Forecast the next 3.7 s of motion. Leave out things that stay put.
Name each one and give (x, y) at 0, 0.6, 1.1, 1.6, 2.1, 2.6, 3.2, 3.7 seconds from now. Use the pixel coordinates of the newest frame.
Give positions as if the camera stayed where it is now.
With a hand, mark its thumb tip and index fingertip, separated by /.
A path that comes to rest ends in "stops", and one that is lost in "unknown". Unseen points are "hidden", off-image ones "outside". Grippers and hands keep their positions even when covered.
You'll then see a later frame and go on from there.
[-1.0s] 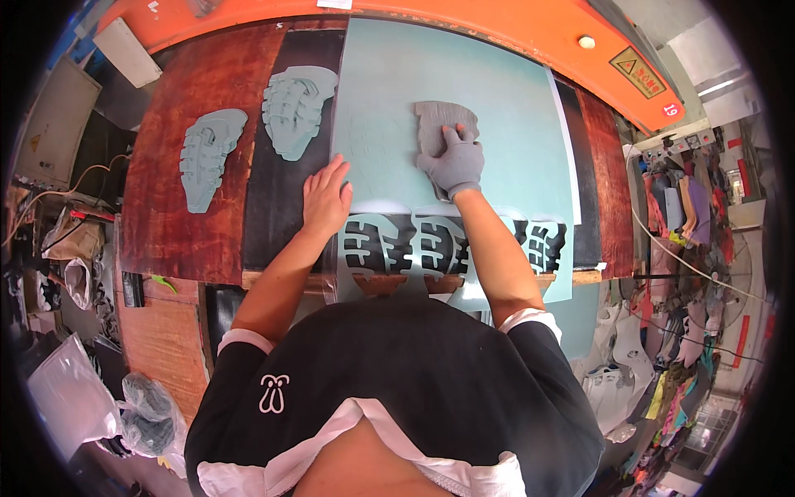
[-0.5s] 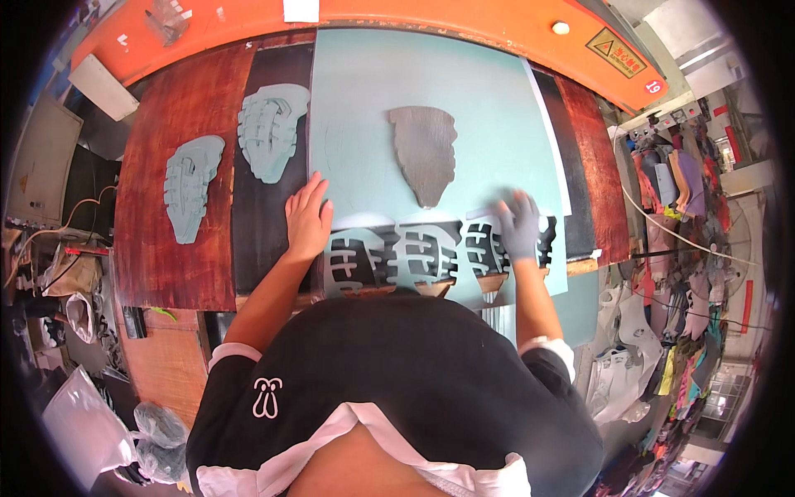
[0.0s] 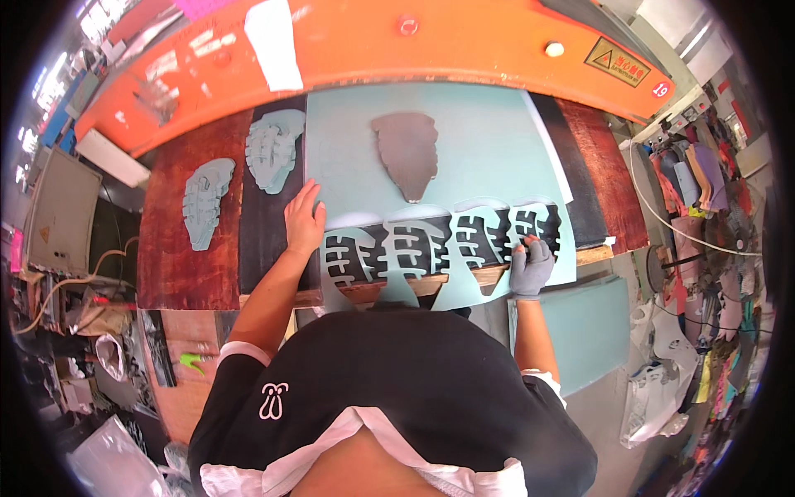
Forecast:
brown shoe-pattern cutting die: (407, 152) (407, 152) (407, 152) (407, 152) (407, 152) (421, 219) (426, 221) (471, 219)
large teal sheet with cut-outs: (429, 193) (439, 215) (438, 227) (439, 233) (444, 310) (450, 353) stops
red wooden sliding table with black cutting mat: (391, 193) (419, 229) (426, 229) (423, 242) (412, 315) (418, 362) stops
left hand: (319, 205)/(313, 185) (303, 253)/(298, 265) (296, 247)/(293, 255) (310, 263)/(303, 274) (345, 388)/(339, 395) (356, 423)/(351, 424) (406, 371)/(408, 358) (404, 373)/(408, 360)
right hand: (521, 247)/(527, 244) (598, 154)/(586, 155) (554, 196)/(555, 200) (560, 214)/(560, 220) (582, 304)/(580, 303) (402, 345)/(430, 310) (424, 344)/(449, 303) (466, 333)/(488, 298)

